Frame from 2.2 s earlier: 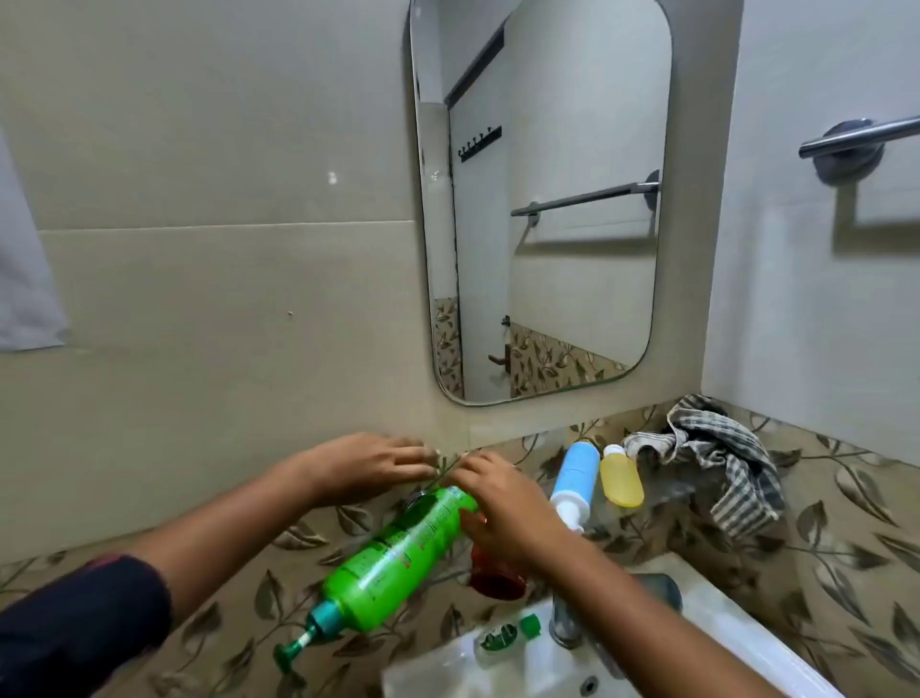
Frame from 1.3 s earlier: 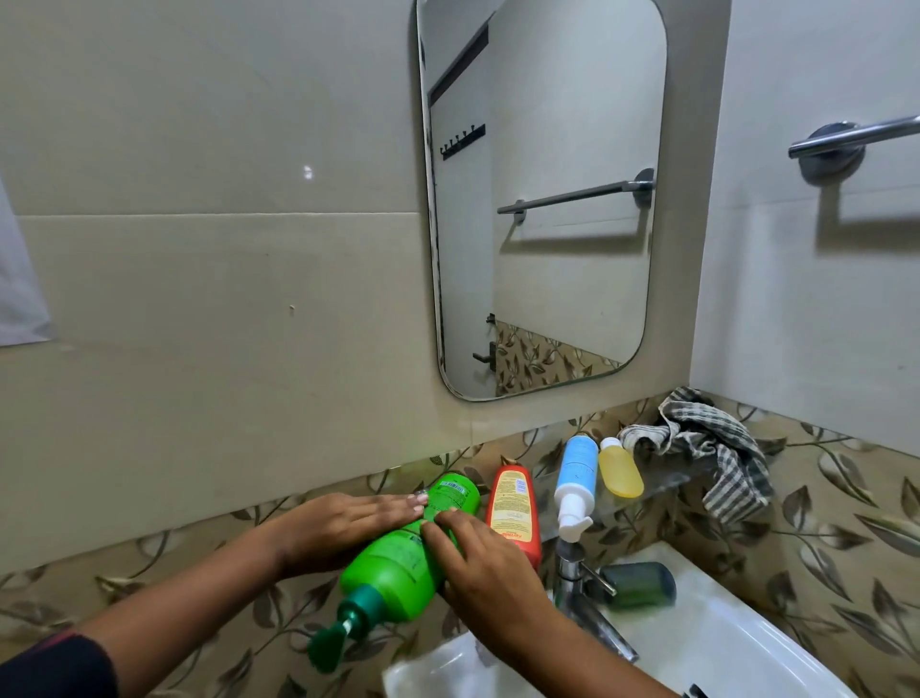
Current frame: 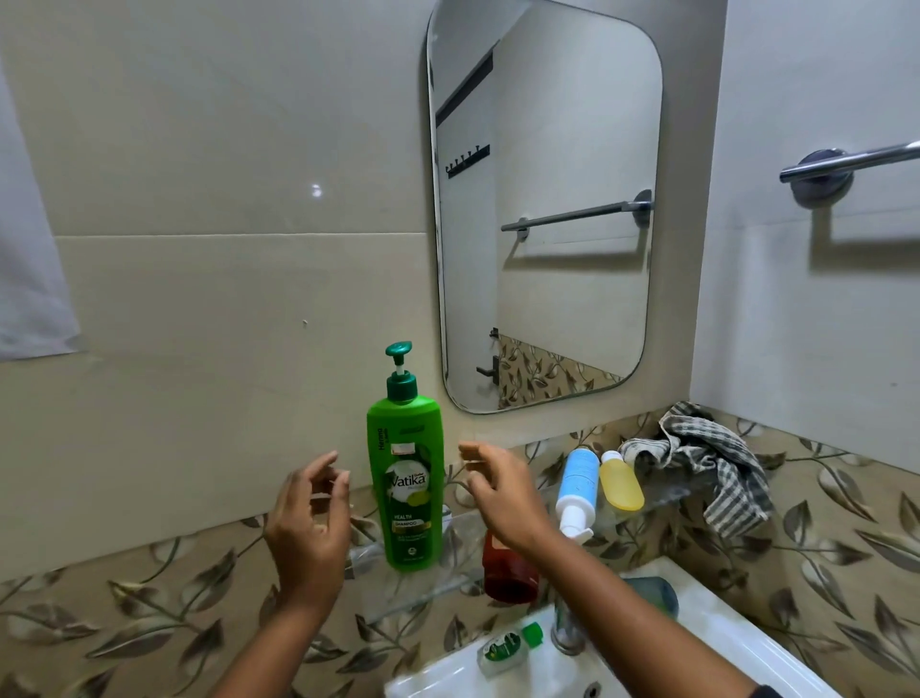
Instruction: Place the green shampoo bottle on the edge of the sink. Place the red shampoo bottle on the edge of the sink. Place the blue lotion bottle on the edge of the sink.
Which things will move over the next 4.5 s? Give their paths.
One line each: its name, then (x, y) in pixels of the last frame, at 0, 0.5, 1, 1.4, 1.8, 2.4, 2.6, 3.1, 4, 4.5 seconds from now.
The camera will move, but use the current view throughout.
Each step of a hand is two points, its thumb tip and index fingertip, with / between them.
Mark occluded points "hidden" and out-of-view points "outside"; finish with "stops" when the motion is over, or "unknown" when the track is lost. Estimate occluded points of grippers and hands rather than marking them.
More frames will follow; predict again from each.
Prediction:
red shampoo bottle: (507, 561) (518, 538) (518, 531) (506, 471) (502, 461) stops
blue lotion pump bottle: (578, 489) (578, 489) (578, 489) (578, 489) (578, 489) (578, 489) (578, 489) (582, 479) (581, 438) (580, 444)
left hand: (348, 480)/(335, 456) (487, 637)/(515, 558) (520, 578)/(518, 536) (493, 475)/(483, 436) (502, 511)/(492, 462) (502, 545)/(497, 490) (521, 534)/(524, 511) (584, 552)/(583, 528) (582, 480)/(574, 453) (584, 502)/(575, 470)
right hand: (473, 468)/(460, 437) (544, 528)/(507, 492) (537, 596)/(514, 537) (516, 471)/(501, 438) (508, 452)/(500, 426) (513, 459)/(505, 435) (579, 457)/(544, 427) (602, 520)/(561, 485) (575, 443)/(578, 421) (578, 449)/(586, 418)

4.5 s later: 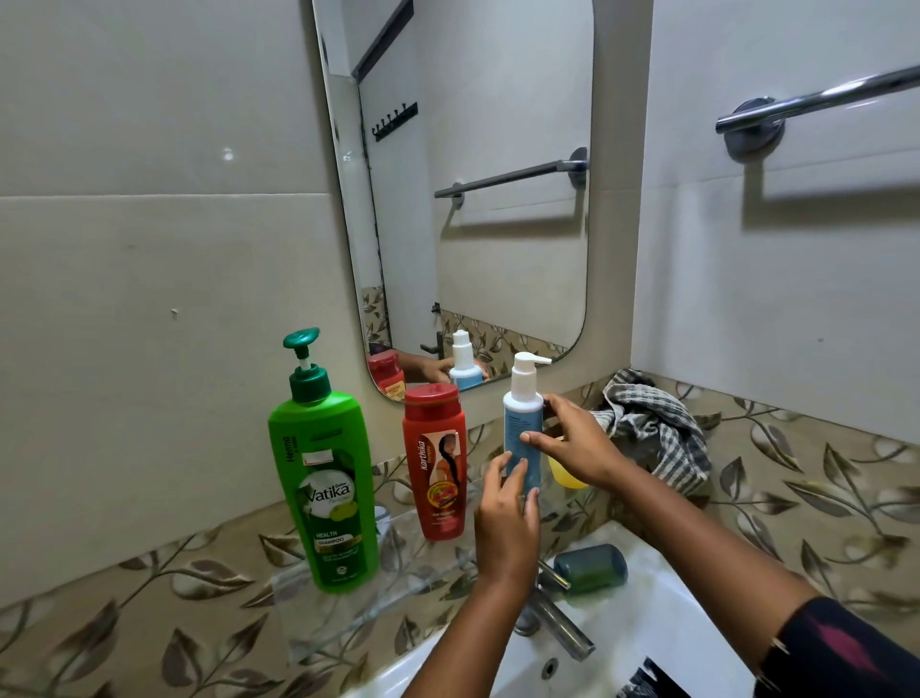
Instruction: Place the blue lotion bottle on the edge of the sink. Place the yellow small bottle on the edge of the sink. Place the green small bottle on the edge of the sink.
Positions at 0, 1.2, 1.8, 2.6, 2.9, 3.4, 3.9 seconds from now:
small yellow bottle: (566, 472) (566, 472) (583, 431) (571, 420) stops
left hand: (531, 487)/(520, 454) (568, 582)/(567, 536) (565, 554)/(566, 527) (561, 548)/(560, 517) (554, 574)/(555, 522) outside outside
right hand: (522, 432)/(529, 397) (621, 459)/(567, 424) (587, 461)/(568, 453) (570, 411)/(565, 394) (586, 419)/(599, 388) (505, 637)/(502, 630) (452, 637)/(496, 641)

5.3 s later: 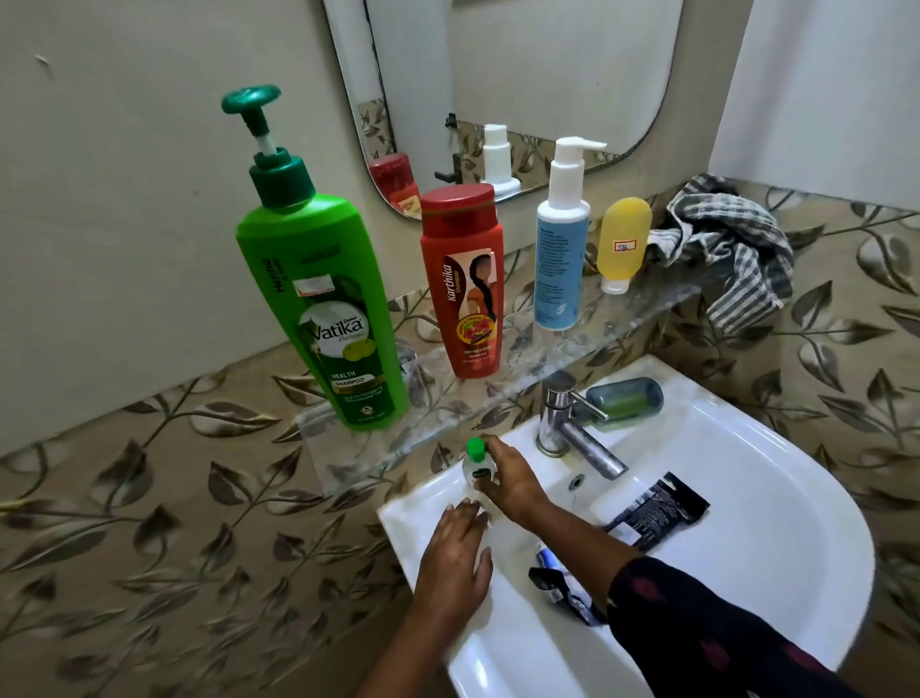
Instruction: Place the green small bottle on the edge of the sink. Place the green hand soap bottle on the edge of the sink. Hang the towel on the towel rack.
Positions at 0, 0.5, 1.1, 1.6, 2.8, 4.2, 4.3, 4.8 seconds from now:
translucent green hand soap bottle: (621, 402) (621, 402) (614, 402) (610, 402) (638, 385) stops
checkered towel: (730, 242) (730, 242) (730, 242) (730, 242) (730, 242) outside outside outside
left hand: (484, 567)/(485, 526) (535, 561)/(541, 520) (590, 537)/(588, 488) (591, 550)/(581, 497) (581, 541)/(577, 497) outside outside outside
right hand: (479, 482)/(476, 447) (532, 466)/(511, 433) (640, 412)/(625, 372) (629, 414)/(614, 373) (636, 412)/(661, 381) outside outside outside

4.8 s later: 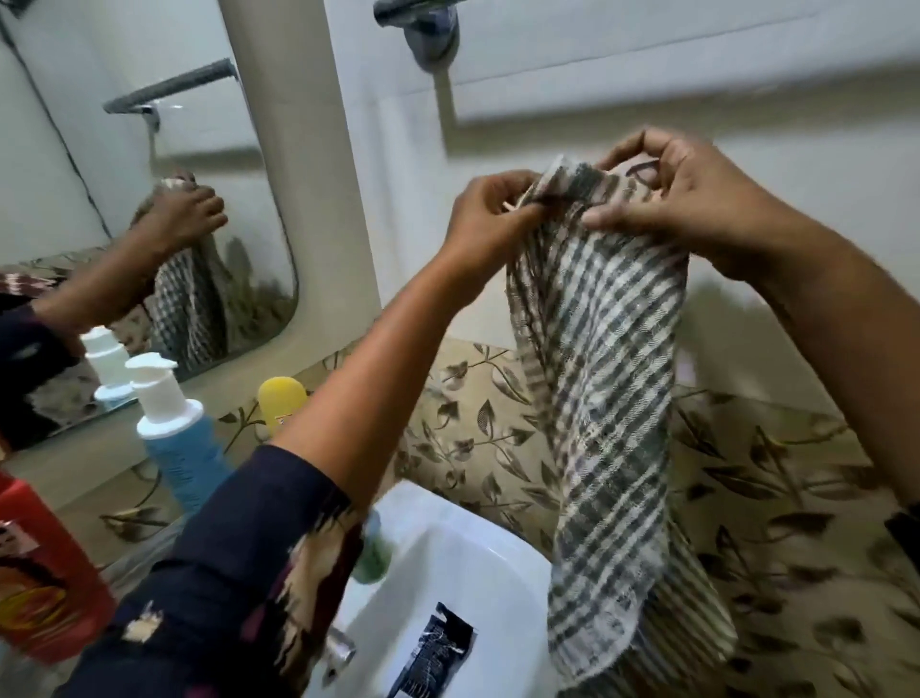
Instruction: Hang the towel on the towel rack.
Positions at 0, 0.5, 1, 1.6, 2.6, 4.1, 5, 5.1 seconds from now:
checkered towel: (611, 417) (588, 375) (625, 280) (652, 142) (638, 168) hidden (587, 278) (587, 278)
left hand: (541, 210)/(554, 205) (480, 213)/(509, 213) (556, 169)/(549, 111) outside outside unknown
right hand: (590, 226)/(589, 182) (768, 286)/(762, 292) (854, 88)/(812, 66) outside outside unknown

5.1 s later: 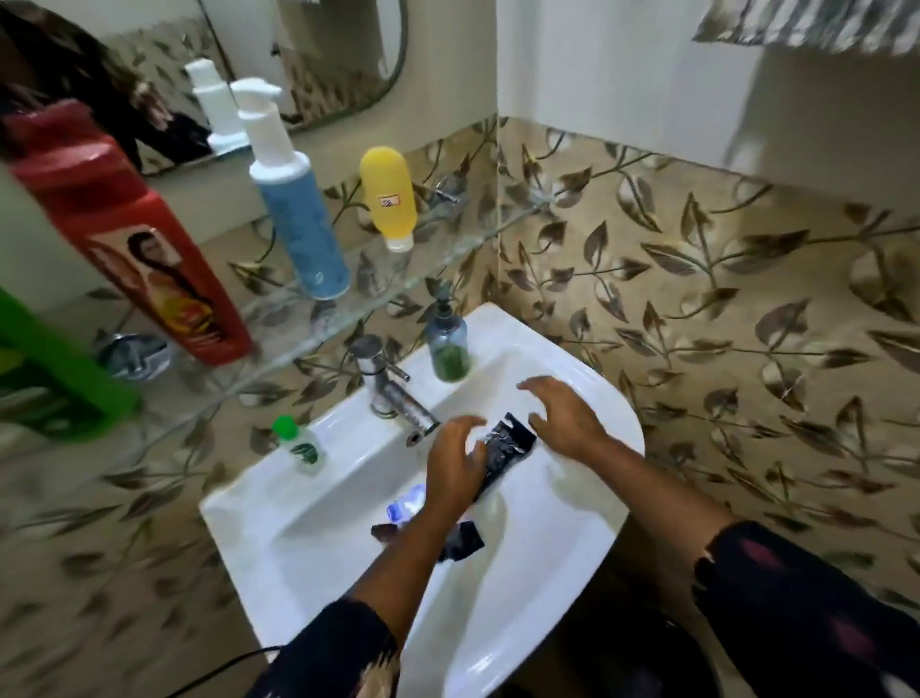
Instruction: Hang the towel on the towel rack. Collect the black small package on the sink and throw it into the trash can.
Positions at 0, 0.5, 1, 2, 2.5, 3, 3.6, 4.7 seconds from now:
long black package: (500, 449) (486, 456) (499, 470) (479, 507) (459, 520) (467, 504) (662, 514) outside
small crumpled black wrapper: (453, 541) (453, 541) (436, 518) (440, 542) (440, 536) (460, 528) (638, 503) outside
small blue and white sachet: (407, 505) (407, 505) (415, 483) (420, 510) (426, 512) (452, 493) (646, 486) outside
left hand: (476, 444)/(482, 431) (432, 559)/(376, 522) (427, 507)/(415, 482) (415, 527)/(416, 521) (418, 538)/(414, 532) (453, 501)/(452, 488) (636, 497)/(658, 492) (767, 684)/outside
right hand: (533, 414)/(521, 382) (508, 478)/(474, 456) (530, 487)/(511, 463) (491, 518)/(491, 524) (470, 539)/(462, 545) (482, 517)/(470, 494) (661, 512)/(641, 483) outside

